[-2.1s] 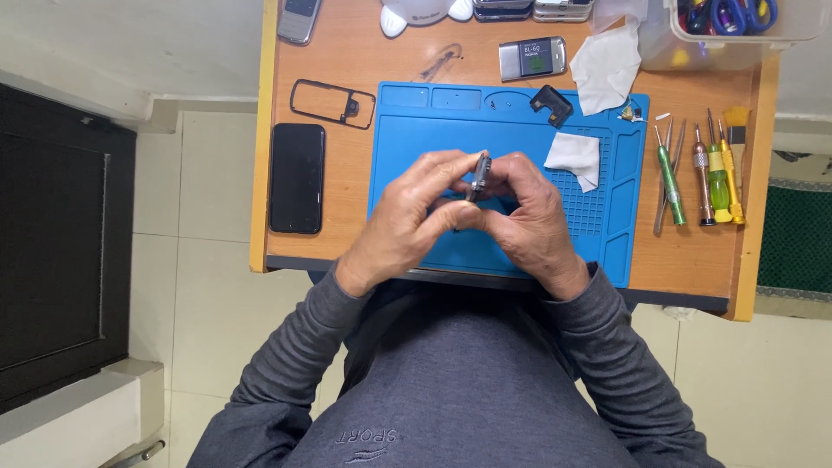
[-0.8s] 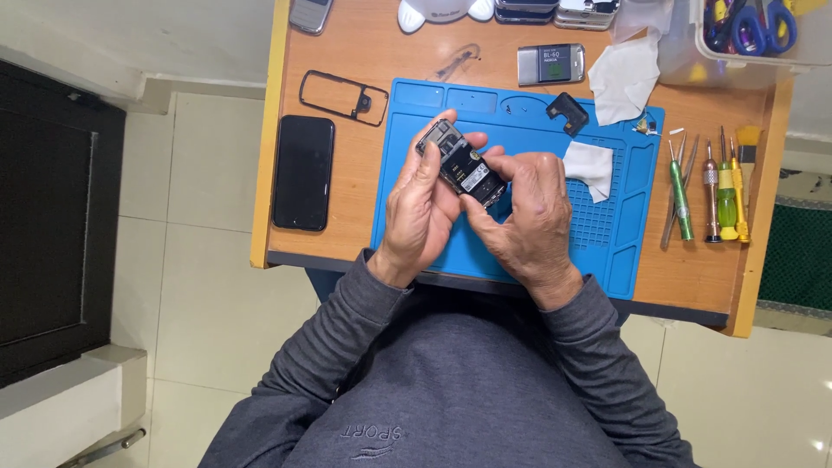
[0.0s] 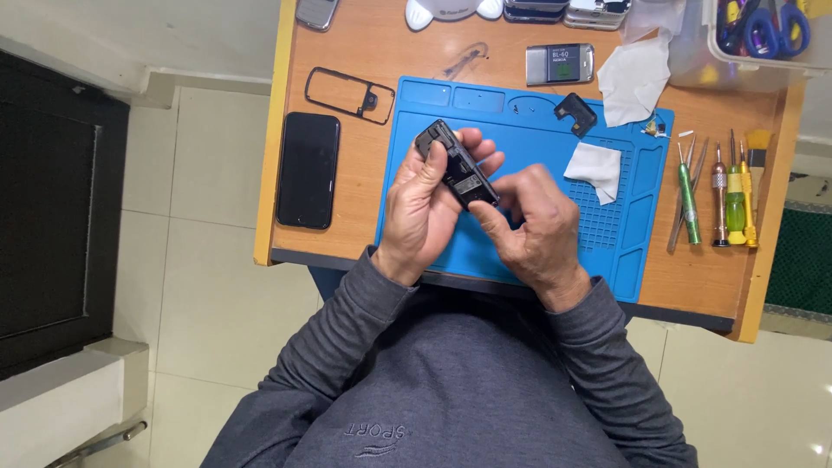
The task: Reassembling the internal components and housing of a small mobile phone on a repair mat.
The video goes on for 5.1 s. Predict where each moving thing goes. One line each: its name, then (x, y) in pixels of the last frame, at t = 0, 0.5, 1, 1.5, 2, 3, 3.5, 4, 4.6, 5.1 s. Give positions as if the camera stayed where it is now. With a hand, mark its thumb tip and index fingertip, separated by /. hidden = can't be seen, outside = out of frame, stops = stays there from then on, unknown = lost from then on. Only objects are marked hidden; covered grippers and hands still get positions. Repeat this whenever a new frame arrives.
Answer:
small opened mobile phone body: (458, 166) (470, 182) (468, 169) (484, 181) (506, 175) (477, 159) (469, 178) (475, 172) (478, 182) (488, 181)
left hand: (434, 145)/(454, 134) (440, 144)/(456, 141) (444, 141)/(458, 130) (478, 165)/(484, 150) (485, 169)/(511, 123) (463, 145)/(472, 116) (454, 153)/(458, 145) (453, 143)/(454, 140) (503, 182)/(498, 154) (473, 187)/(474, 178)
right hand: (469, 205)/(488, 190) (478, 201)/(495, 221) (488, 193)/(497, 190) (491, 188)/(495, 182) (532, 171)/(521, 179) (465, 210)/(478, 163) (472, 209)/(504, 173) (493, 201)/(506, 215) (516, 179)/(519, 160) (525, 161)/(519, 164)

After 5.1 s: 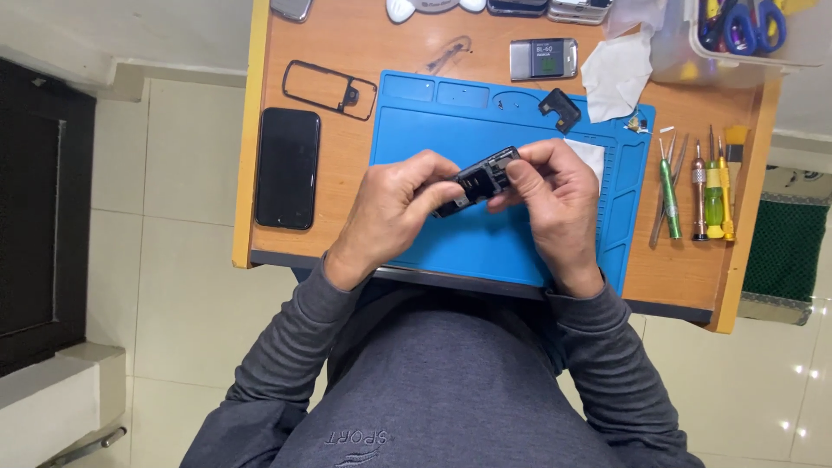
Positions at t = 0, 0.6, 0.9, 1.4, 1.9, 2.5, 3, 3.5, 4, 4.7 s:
small opened mobile phone body: (476, 182) (468, 162) (469, 157) (460, 160) (451, 163) (460, 163) (472, 162) (472, 162) (456, 165) (448, 165)
black plastic phone housing frame: (330, 90) (330, 90) (330, 90) (330, 90) (330, 90) (335, 90) (452, 151) (468, 160) (456, 167) (452, 166)
left hand: (460, 188)/(461, 179) (454, 160)/(458, 162) (456, 154)/(457, 154) (447, 147)/(446, 142) (392, 139)/(394, 134) (321, 102)/(331, 108) (454, 172)/(445, 181) (468, 176)/(463, 178) (406, 173)/(404, 167) (403, 168)/(403, 174)
right hand: (512, 161)/(506, 164) (508, 154)/(503, 149) (508, 154)/(504, 139) (494, 150)/(484, 135) (494, 156)/(489, 140) (506, 160)/(506, 140) (534, 145)/(528, 125) (522, 152)/(517, 134) (472, 187)/(480, 133) (468, 176)/(465, 139)

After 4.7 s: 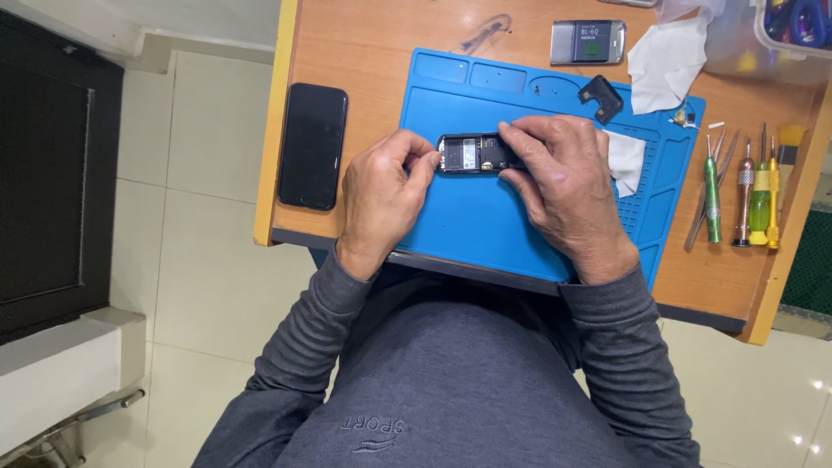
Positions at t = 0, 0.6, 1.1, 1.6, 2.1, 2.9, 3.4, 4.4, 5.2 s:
small opened mobile phone body: (481, 152) (482, 154) (480, 153) (480, 160) (481, 174) (474, 172) (474, 173) (502, 122) (498, 110)
black plastic phone housing frame: (482, 153) (483, 154) (481, 153) (481, 159) (481, 178) (474, 175) (474, 176) (502, 121) (497, 114)
left hand: (432, 153)/(432, 159) (428, 150)/(429, 147) (456, 169)/(454, 132) (453, 176)/(456, 138) (464, 180)/(462, 173) (456, 175)/(473, 169) (459, 175)/(465, 169) (458, 148)/(468, 142) (475, 108)/(476, 82)
right hand: (499, 165)/(499, 125) (500, 163)/(495, 127) (496, 169)/(498, 128) (498, 174)/(502, 134) (483, 188)/(493, 154) (489, 166)/(492, 170) (488, 164)/(492, 166) (517, 100)/(506, 109) (505, 109)/(504, 108)

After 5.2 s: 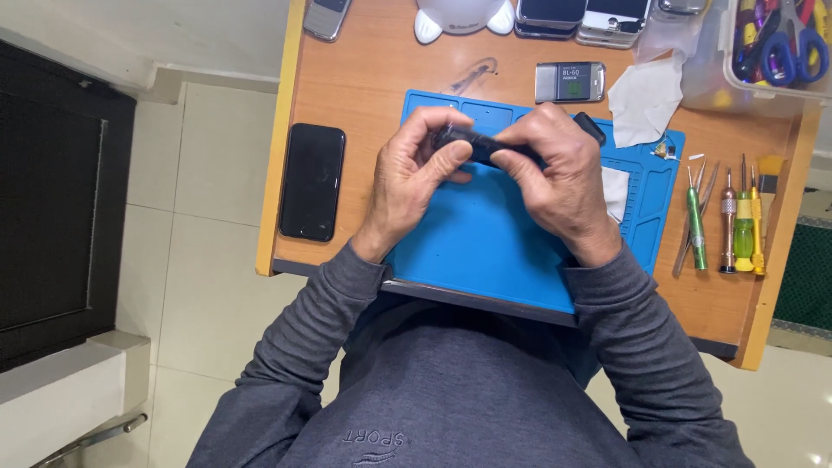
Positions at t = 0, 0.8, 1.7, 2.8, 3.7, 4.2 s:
left hand: (462, 144)/(464, 119) (454, 144)/(464, 135) (467, 150)/(465, 139) (476, 153)/(477, 138) (460, 145)/(438, 80) (481, 166)/(472, 93)
right hand: (491, 144)/(491, 143) (478, 144)/(477, 130) (486, 136)/(490, 145) (493, 146)/(490, 153) (465, 168)/(477, 157) (490, 155)/(485, 148)

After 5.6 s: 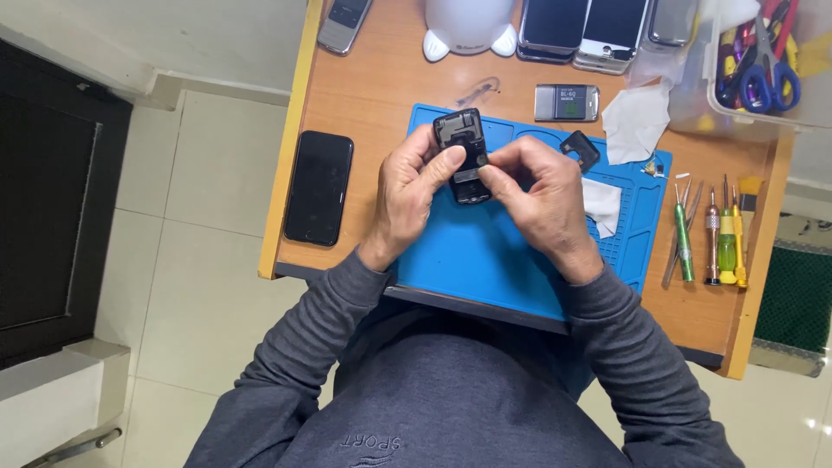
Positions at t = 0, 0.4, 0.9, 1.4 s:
small opened mobile phone body: (463, 156) (467, 187) (463, 195) (465, 185)
black plastic phone housing frame: (463, 156) (467, 187) (463, 195) (465, 185)
left hand: (460, 147)/(468, 141) (474, 173)/(479, 175) (471, 181)/(470, 171) (469, 178)/(463, 157)
right hand: (484, 167)/(484, 160) (488, 160)/(488, 141) (593, 109)/(586, 102) (557, 131)/(564, 131)

